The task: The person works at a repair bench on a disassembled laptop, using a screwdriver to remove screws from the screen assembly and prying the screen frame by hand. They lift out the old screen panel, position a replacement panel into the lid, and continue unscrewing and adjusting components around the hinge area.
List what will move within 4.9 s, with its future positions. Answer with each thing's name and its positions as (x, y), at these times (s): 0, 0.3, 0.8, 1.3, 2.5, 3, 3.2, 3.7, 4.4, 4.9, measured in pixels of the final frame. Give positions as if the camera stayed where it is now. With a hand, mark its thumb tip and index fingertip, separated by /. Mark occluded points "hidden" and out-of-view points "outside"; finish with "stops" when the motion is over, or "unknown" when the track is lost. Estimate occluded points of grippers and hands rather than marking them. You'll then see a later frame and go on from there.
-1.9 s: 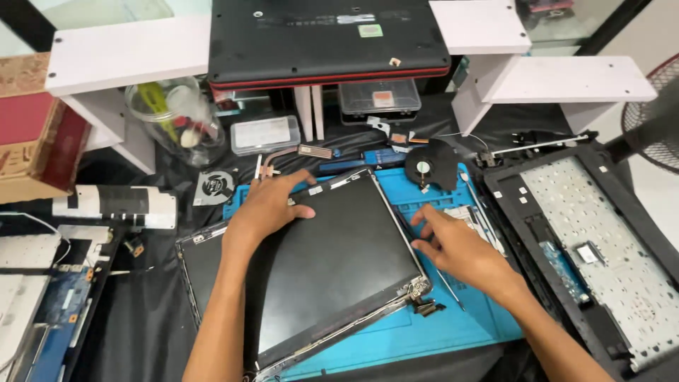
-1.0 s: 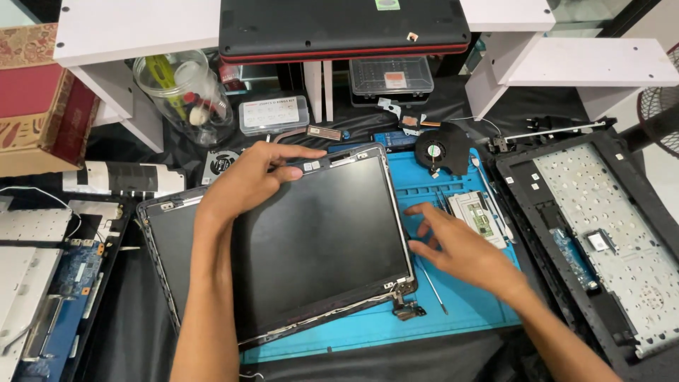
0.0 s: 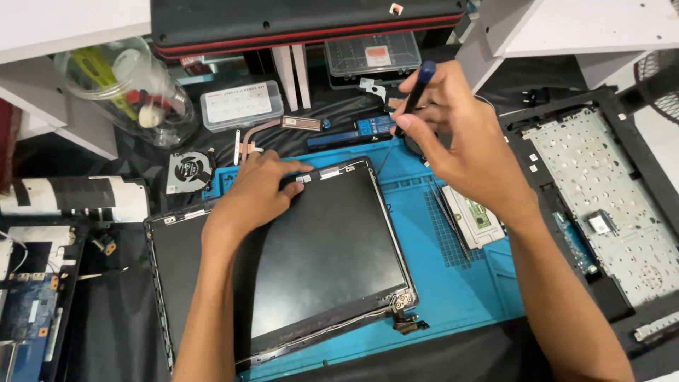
black and blue screwdriver: (405, 115) (403, 110) (398, 110) (388, 115) (383, 131) (380, 134) (379, 137) (379, 139) (385, 127) (396, 117)
left hand: (301, 191)/(312, 171) (302, 188)/(304, 167) (327, 179)/(328, 156) (354, 181)/(359, 164) (354, 191)/(362, 174) (355, 189)/(359, 172) (353, 189)/(359, 174) (354, 189)/(358, 175) (357, 190)/(358, 172) (361, 185)/(355, 181)
right hand: (403, 117)/(414, 88) (401, 115)/(411, 91) (397, 119)/(403, 94) (383, 132)/(412, 80) (386, 136)/(406, 102) (384, 140)/(396, 111) (389, 133)/(391, 111) (389, 133)/(396, 108) (394, 117)/(410, 80) (410, 103)/(441, 70)

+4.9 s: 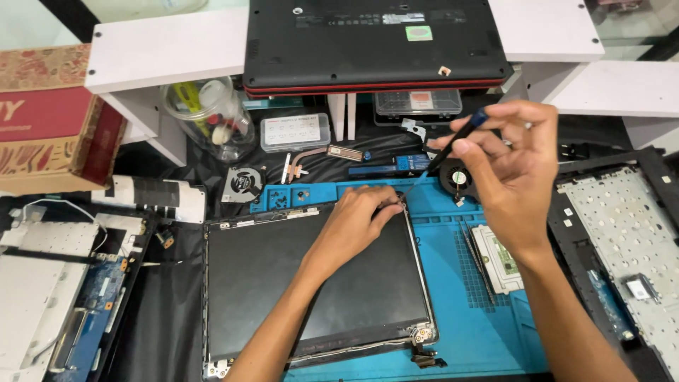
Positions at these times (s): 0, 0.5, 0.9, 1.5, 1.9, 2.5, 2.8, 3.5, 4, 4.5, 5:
black and blue screwdriver: (443, 154) (443, 153) (447, 218) (447, 236) stops
metal hinge with long bracket: (418, 265) (418, 265) (418, 265) (418, 265) (419, 265) (424, 226) (359, 175) (326, 173) (321, 176) (329, 181) (366, 165)
left hand: (401, 210)/(395, 206) (310, 183)/(309, 180) (302, 193)/(304, 186) (358, 200)/(349, 192) (413, 230)/(397, 214) (428, 256)/(424, 260) (386, 198)/(389, 202) (381, 178)/(387, 174) (385, 183)/(384, 181) (393, 186)/(399, 176) (409, 206)/(414, 189)
right hand: (458, 143)/(489, 118) (476, 133)/(510, 106) (427, 180)/(430, 163) (424, 195)/(414, 193) (410, 207)/(412, 197) (455, 145)/(446, 145) (425, 190)/(414, 174) (403, 186)/(388, 172) (391, 192)/(395, 184) (395, 192)/(405, 185) (412, 202)/(423, 194)

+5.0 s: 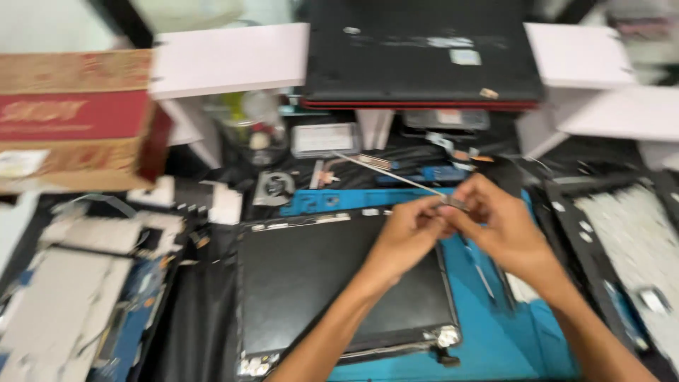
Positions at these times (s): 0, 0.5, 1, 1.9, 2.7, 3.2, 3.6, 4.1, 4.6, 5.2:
metal hinge with long bracket: (399, 177) (477, 205) (556, 268) (598, 172) (610, 159) (649, 152) (623, 153) (611, 156) (592, 162) (592, 162)
metal hinge with long bracket: (619, 177) (619, 177) (619, 177) (619, 177) (619, 177) (619, 177) (657, 168) (639, 157) (610, 166) (610, 166)
left hand: (445, 221)/(449, 204) (475, 257)/(495, 244) (502, 285)/(513, 282) (501, 285)/(507, 281) (501, 284)/(504, 281) (494, 277)/(500, 277) (490, 272)/(496, 273) (486, 272)/(496, 269) (382, 222)/(385, 201) outside/(320, 369)
right hand: (450, 218)/(460, 210) (494, 294)/(489, 260) (542, 328)/(551, 318) (569, 208)/(557, 183) (575, 180)/(573, 169) (625, 173)/(616, 163) (587, 176)/(579, 166) (567, 187)/(566, 177) (488, 253)/(486, 238) (378, 248)/(377, 228)

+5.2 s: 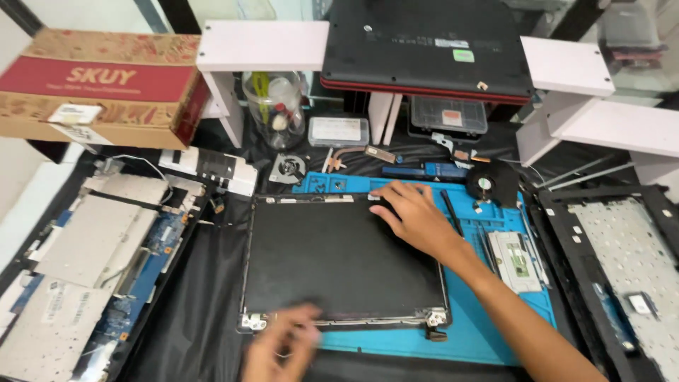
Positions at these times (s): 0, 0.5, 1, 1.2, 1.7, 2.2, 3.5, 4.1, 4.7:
laptop LCD panel, black front and white back: (345, 260) (355, 253) (368, 252) (374, 254) (378, 252) stops
black laptop lid shell: (345, 261) (355, 253) (369, 251) (375, 254) (379, 252) stops
left hand: (309, 331)/(311, 319) (337, 337)/(351, 327) (310, 295)/(304, 279) (311, 233)/(313, 216) (325, 196)/(310, 187) (341, 156)/(336, 155) (356, 190)/(343, 193) stops
right hand: (375, 212)/(376, 196) (365, 193)/(382, 187) (427, 199)/(427, 200) (440, 238)/(443, 248) (445, 233)/(456, 253) (445, 152)/(440, 161) (439, 150)/(438, 163) (441, 151)/(428, 162) (436, 154)/(420, 170)

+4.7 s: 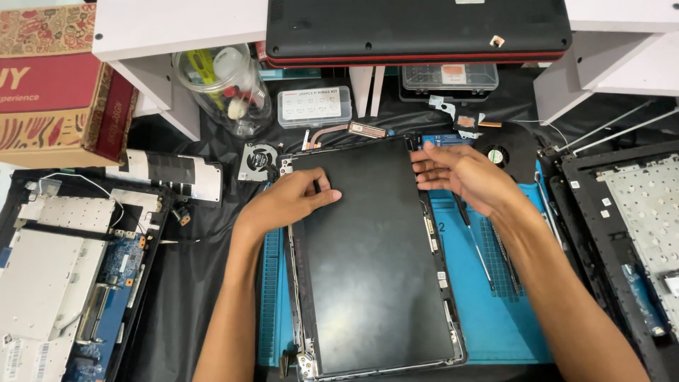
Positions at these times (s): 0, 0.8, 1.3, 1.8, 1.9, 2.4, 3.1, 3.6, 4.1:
laptop LCD panel, black front and white back: (366, 253) (335, 249) (248, 270) (218, 287) (219, 289) (210, 282) (225, 270) (379, 258) outside
left hand: (339, 196)/(321, 198) (329, 161)/(326, 152) (211, 204)/(206, 173) (183, 211)/(166, 201) (181, 212)/(173, 199) (168, 208)/(159, 200) (167, 199)/(180, 163) (322, 169)/(331, 145) (640, 245)/(619, 266)
right hand: (429, 143)/(411, 160) (422, 168)/(365, 175) unknown

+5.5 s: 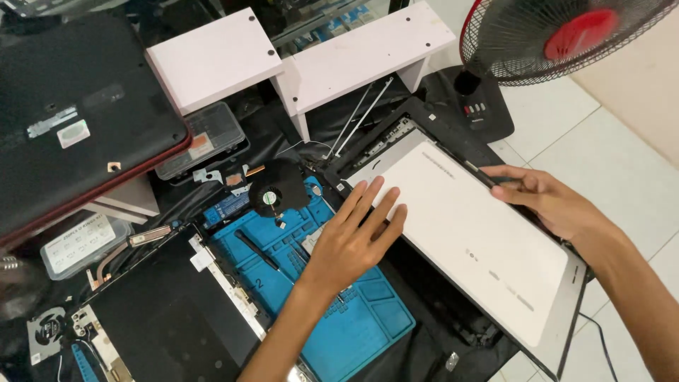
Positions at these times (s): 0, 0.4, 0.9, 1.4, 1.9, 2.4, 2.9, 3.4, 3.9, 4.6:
laptop LCD panel, black front and white back: (472, 236) (450, 214) (447, 214) (438, 214) stops
left hand: (390, 225)/(405, 209) (382, 254)/(375, 227) (387, 257)/(378, 226) (385, 258)/(388, 225) (387, 259)/(389, 225) (389, 259)/(391, 222) (394, 267)/(410, 236) (414, 301)/(434, 269) (416, 302)/(428, 272) (417, 315)/(436, 278)
right hand: (488, 193)/(476, 180) (485, 175)/(478, 156) (481, 179)/(477, 157) (494, 169)/(491, 147) (490, 205)/(490, 170) (489, 230)/(492, 176) (490, 210)/(482, 174) (491, 209)/(484, 171) (496, 206)/(488, 172) (502, 199)/(491, 174)

